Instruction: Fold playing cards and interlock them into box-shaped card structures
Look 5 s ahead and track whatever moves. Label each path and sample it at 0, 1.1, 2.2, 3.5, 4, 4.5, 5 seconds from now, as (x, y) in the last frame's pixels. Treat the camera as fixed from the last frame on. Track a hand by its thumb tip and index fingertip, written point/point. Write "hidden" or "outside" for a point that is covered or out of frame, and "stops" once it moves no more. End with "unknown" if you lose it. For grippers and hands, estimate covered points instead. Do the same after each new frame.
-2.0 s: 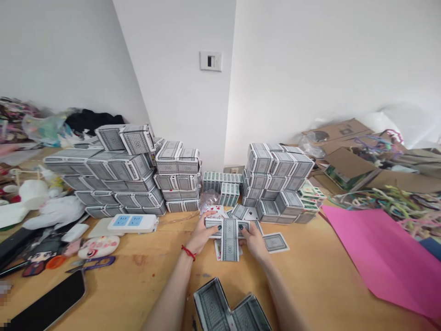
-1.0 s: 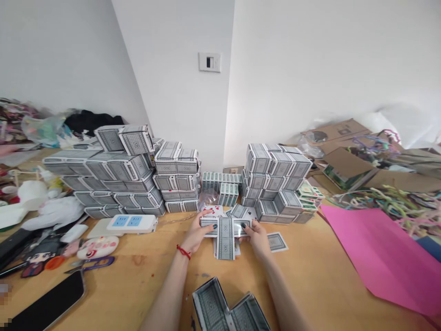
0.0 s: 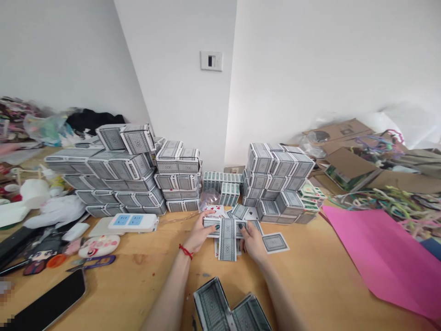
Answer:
interlocked folded gray playing cards: (227, 234) (228, 235) (228, 236) (229, 237) (229, 237) (230, 238) (234, 217)
left hand: (218, 228)/(214, 214) (218, 227)/(214, 217) (220, 229)/(216, 217) (216, 218)/(215, 220) (216, 219)/(216, 221) (217, 218)/(217, 220) (208, 214)/(211, 208)

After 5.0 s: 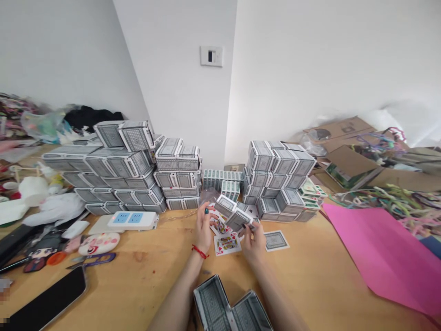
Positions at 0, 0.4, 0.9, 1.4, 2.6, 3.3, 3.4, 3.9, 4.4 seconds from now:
left hand: (208, 212)/(210, 206) (215, 215)/(223, 213) (211, 220)/(216, 212) (224, 225)/(224, 221) stops
right hand: (247, 227)/(245, 224) (247, 228)/(240, 224) (245, 222)/(242, 223) (242, 224)/(242, 226) (242, 224)/(244, 229) (241, 223)/(243, 229) (240, 224)/(243, 230) (243, 224)/(235, 223) (241, 227)/(232, 227)

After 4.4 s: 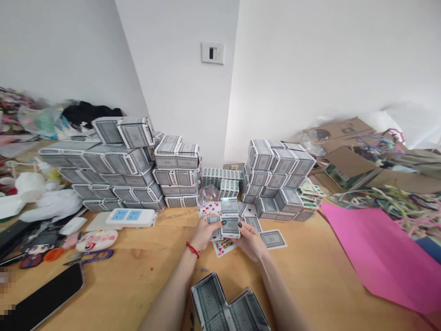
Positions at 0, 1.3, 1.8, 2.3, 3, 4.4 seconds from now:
interlocked folded gray playing cards: (229, 221) (231, 222) (233, 223) (230, 215) (218, 214) (219, 213)
red-suit face playing card: (225, 246) (225, 246) (225, 246) (225, 246) (225, 243) (245, 224)
left hand: (224, 223)/(222, 220) (228, 226)/(226, 225) (229, 225)/(226, 226) (226, 226)/(228, 215) (211, 210)/(212, 208) (218, 218)/(213, 206)

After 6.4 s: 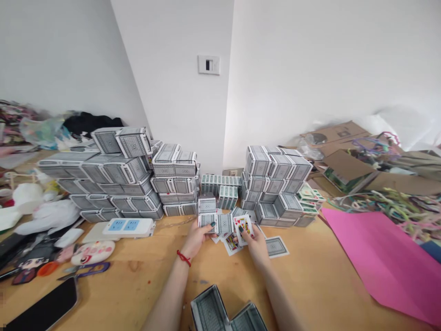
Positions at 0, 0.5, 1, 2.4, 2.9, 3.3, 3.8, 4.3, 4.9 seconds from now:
red-suit face playing card: (243, 229) (242, 229) hidden (234, 239) (235, 240) (236, 245) (238, 231) (240, 232) (241, 234)

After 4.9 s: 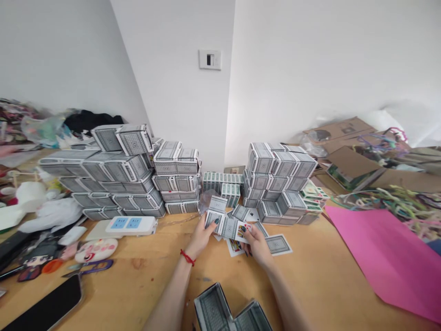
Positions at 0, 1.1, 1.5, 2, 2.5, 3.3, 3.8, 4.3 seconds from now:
left hand: (218, 222)/(216, 212) (219, 224)/(218, 212) (227, 231)/(221, 214) stops

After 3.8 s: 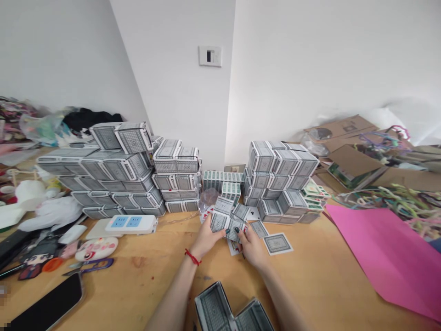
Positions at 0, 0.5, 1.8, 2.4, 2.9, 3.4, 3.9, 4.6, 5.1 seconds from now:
interlocked folded gray playing cards: (227, 221) (227, 221) (227, 219) (224, 223) (226, 224) (227, 226) (232, 229) stops
red-suit face playing card: (243, 230) (244, 230) (243, 229) (245, 220) (247, 220) (249, 225) (254, 229) stops
left hand: (226, 230)/(222, 212) (227, 230)/(222, 213) (227, 229)/(222, 213) (225, 226)/(225, 219) (229, 229)/(229, 221) (229, 229)/(229, 221) (232, 231)/(232, 221) (232, 232)/(233, 222) (233, 233)/(233, 224)
right hand: (238, 229)/(237, 233) (239, 229)/(238, 232) (239, 228)/(238, 229) (252, 221)/(250, 234) (246, 224)/(243, 213) (248, 225)/(243, 214) (251, 222)/(238, 214) (254, 221)/(237, 220) (250, 224)/(241, 224)

